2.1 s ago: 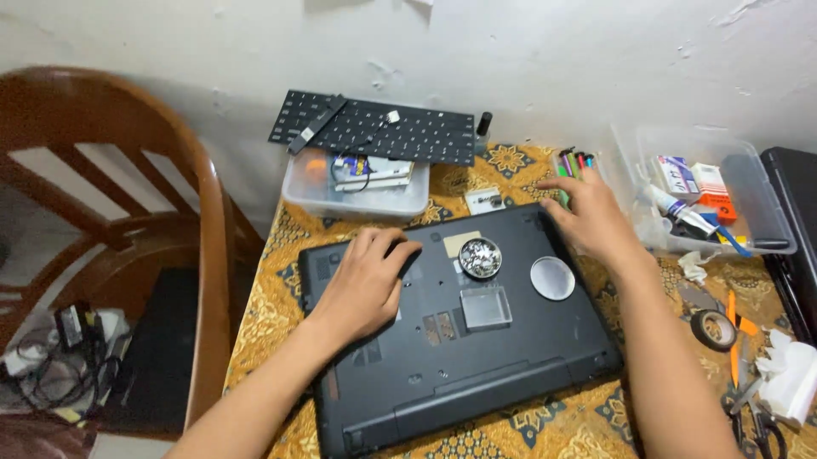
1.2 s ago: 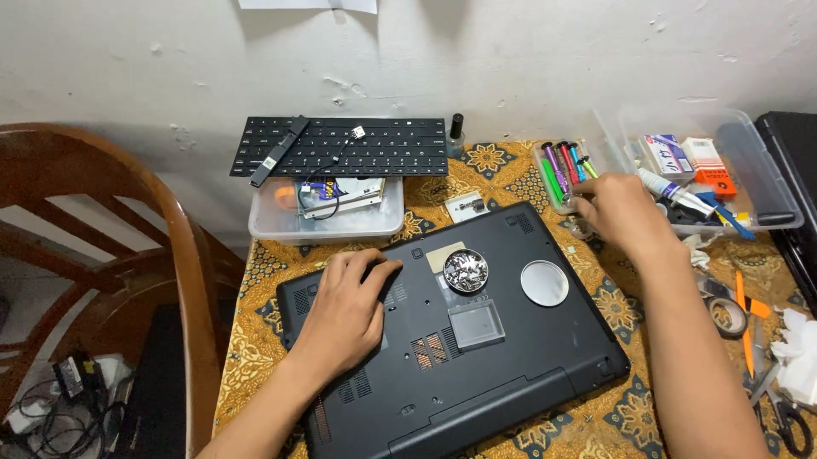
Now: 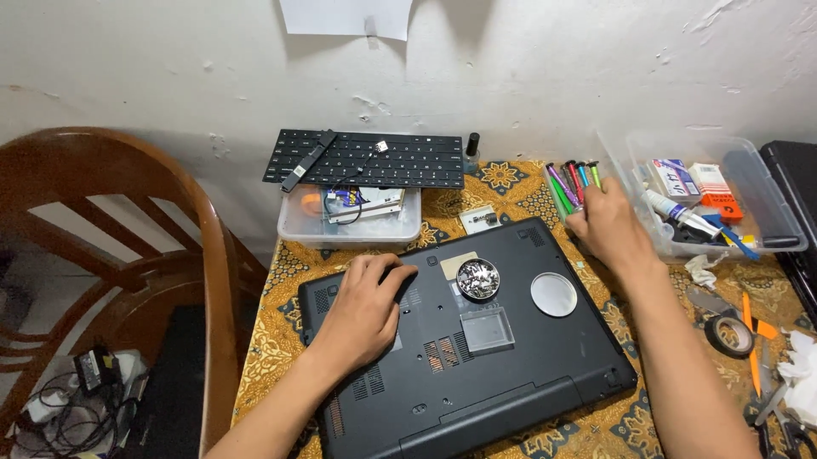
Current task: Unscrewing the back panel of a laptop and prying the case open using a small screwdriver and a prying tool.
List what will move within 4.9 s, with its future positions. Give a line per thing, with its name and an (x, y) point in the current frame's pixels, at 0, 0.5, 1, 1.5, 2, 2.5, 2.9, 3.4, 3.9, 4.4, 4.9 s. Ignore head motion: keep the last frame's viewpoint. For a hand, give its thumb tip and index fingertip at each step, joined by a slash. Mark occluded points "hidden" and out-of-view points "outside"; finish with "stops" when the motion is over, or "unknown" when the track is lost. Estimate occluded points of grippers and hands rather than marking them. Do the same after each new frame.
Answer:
lime green screwdriver: (596, 176) (592, 175) (375, 444) outside (369, 443) (454, 354) (455, 338) (622, 281) (642, 245) (624, 185) (617, 202)
left hand: (381, 300)/(413, 272) (383, 300)/(413, 272) (394, 296)/(407, 270) (391, 297)/(407, 271) (391, 298)/(407, 270) (407, 362)/(427, 350) (429, 361)/(434, 353) (435, 395)/(442, 395) (444, 406)/(454, 400) (449, 401)/(455, 395) (433, 399)/(451, 375)
right hand: (574, 217)/(582, 211) (582, 217)/(591, 216) outside outside outside (442, 369)/(439, 364) (444, 350)/(442, 351) (599, 285)/(598, 283) (617, 249)/(616, 247) (608, 205)/(612, 207) (611, 221)/(595, 213)

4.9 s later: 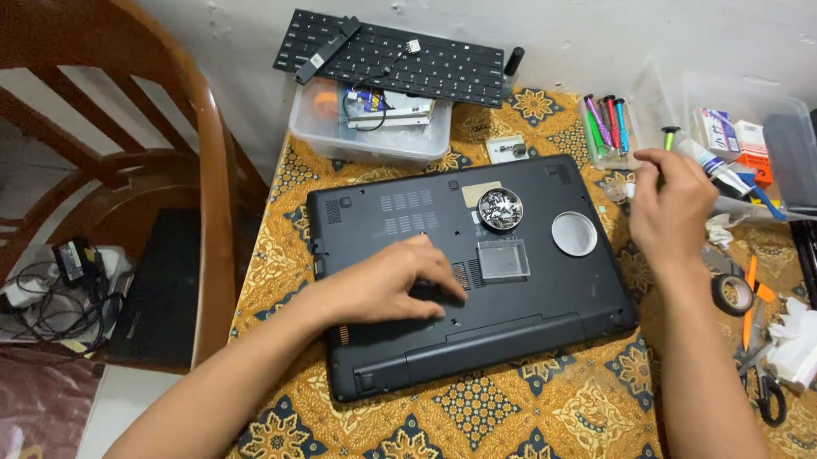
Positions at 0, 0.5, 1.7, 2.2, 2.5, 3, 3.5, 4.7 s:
lime green screwdriver: (669, 143) (595, 258) (581, 275) (494, 308) (486, 314) (465, 322) (465, 323) (476, 320)
left hand: (446, 321)/(465, 300) (443, 316)/(456, 319) (435, 326)/(456, 327) (419, 263)/(440, 253) (419, 263)/(438, 254) (421, 261)/(440, 254) (422, 259)/(439, 254) (413, 240)/(427, 236)
right hand: (653, 165)/(635, 155) (591, 266)/(642, 221) (583, 275)/(621, 239) (490, 322)/(514, 291) (484, 324)/(506, 299) (463, 331)/(477, 315) (470, 334)/(478, 318) (468, 331)/(489, 309)

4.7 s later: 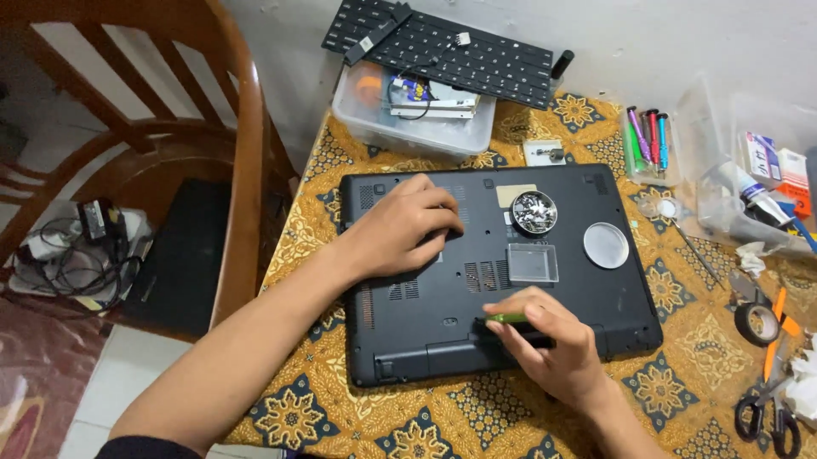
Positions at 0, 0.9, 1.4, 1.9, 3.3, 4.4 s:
lime green screwdriver: (507, 317) (505, 324) (594, 305) (677, 244) (575, 183) (580, 226)
round tin of screws: (534, 213) (534, 213) (534, 213) (534, 213) (533, 214) (606, 131)
round tin lid: (605, 245) (605, 245) (605, 245) (605, 245) (536, 207) (608, 125)
left hand: (446, 233)/(460, 230) (446, 231)/(461, 233) (447, 234)/(463, 231) (486, 235)/(500, 189) (510, 239)/(533, 176) (495, 198)/(520, 185)
right hand: (495, 329)/(527, 307) (488, 329)/(522, 316) (552, 306)/(638, 291) (591, 270)/(643, 231) (526, 227)/(540, 186) (533, 284)/(542, 243)

